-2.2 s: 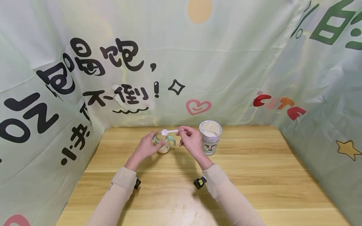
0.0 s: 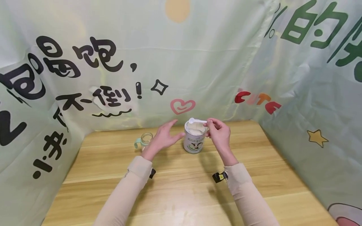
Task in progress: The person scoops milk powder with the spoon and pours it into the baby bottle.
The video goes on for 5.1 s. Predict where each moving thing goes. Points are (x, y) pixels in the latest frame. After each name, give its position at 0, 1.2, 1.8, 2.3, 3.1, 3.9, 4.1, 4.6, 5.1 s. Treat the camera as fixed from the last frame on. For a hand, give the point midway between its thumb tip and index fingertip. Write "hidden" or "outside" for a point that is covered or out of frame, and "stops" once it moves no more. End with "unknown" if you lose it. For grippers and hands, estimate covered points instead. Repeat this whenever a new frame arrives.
small white plastic measuring spoon: (198, 121) (203, 128) (201, 129) (199, 131) (196, 132) (200, 128) (199, 128) (196, 131) (200, 130)
left hand: (184, 126) (194, 127) stops
right hand: (210, 121) (212, 125) (207, 127) (204, 129) (202, 129) (209, 124) (205, 124) (200, 129) (205, 125)

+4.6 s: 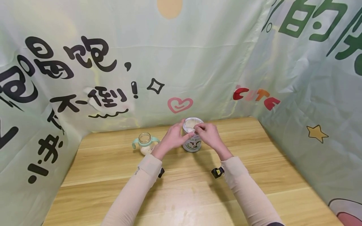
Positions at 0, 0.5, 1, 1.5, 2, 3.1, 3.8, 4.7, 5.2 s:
small white plastic measuring spoon: (194, 130) (198, 129) (199, 126) (199, 124) (198, 122) (185, 122) (176, 123) (161, 127) (156, 129)
left hand: (192, 126) (192, 126) (192, 126) (192, 126) (190, 125) (175, 125) (166, 128) (155, 132) (150, 134)
right hand: (198, 127) (203, 123) (210, 122) (212, 120) (211, 118) (198, 118) (188, 118) (172, 123) (166, 123)

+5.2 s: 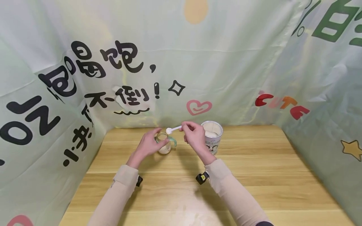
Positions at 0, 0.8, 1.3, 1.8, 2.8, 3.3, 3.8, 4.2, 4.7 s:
small white plastic measuring spoon: (174, 129) (169, 131) (167, 132) stops
right hand: (184, 124) (179, 126) (176, 129) (174, 130) (175, 132) (176, 134) (176, 136) stops

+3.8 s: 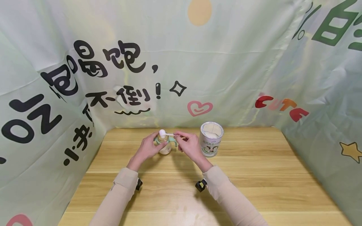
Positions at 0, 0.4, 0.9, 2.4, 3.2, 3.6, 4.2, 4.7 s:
small white plastic measuring spoon: (167, 134) (167, 134) (167, 134) (170, 132) (189, 120) (201, 119) (209, 121) (213, 122)
right hand: (177, 136) (178, 137) (179, 137) (184, 131) (204, 120) (216, 117) (224, 120) (229, 122)

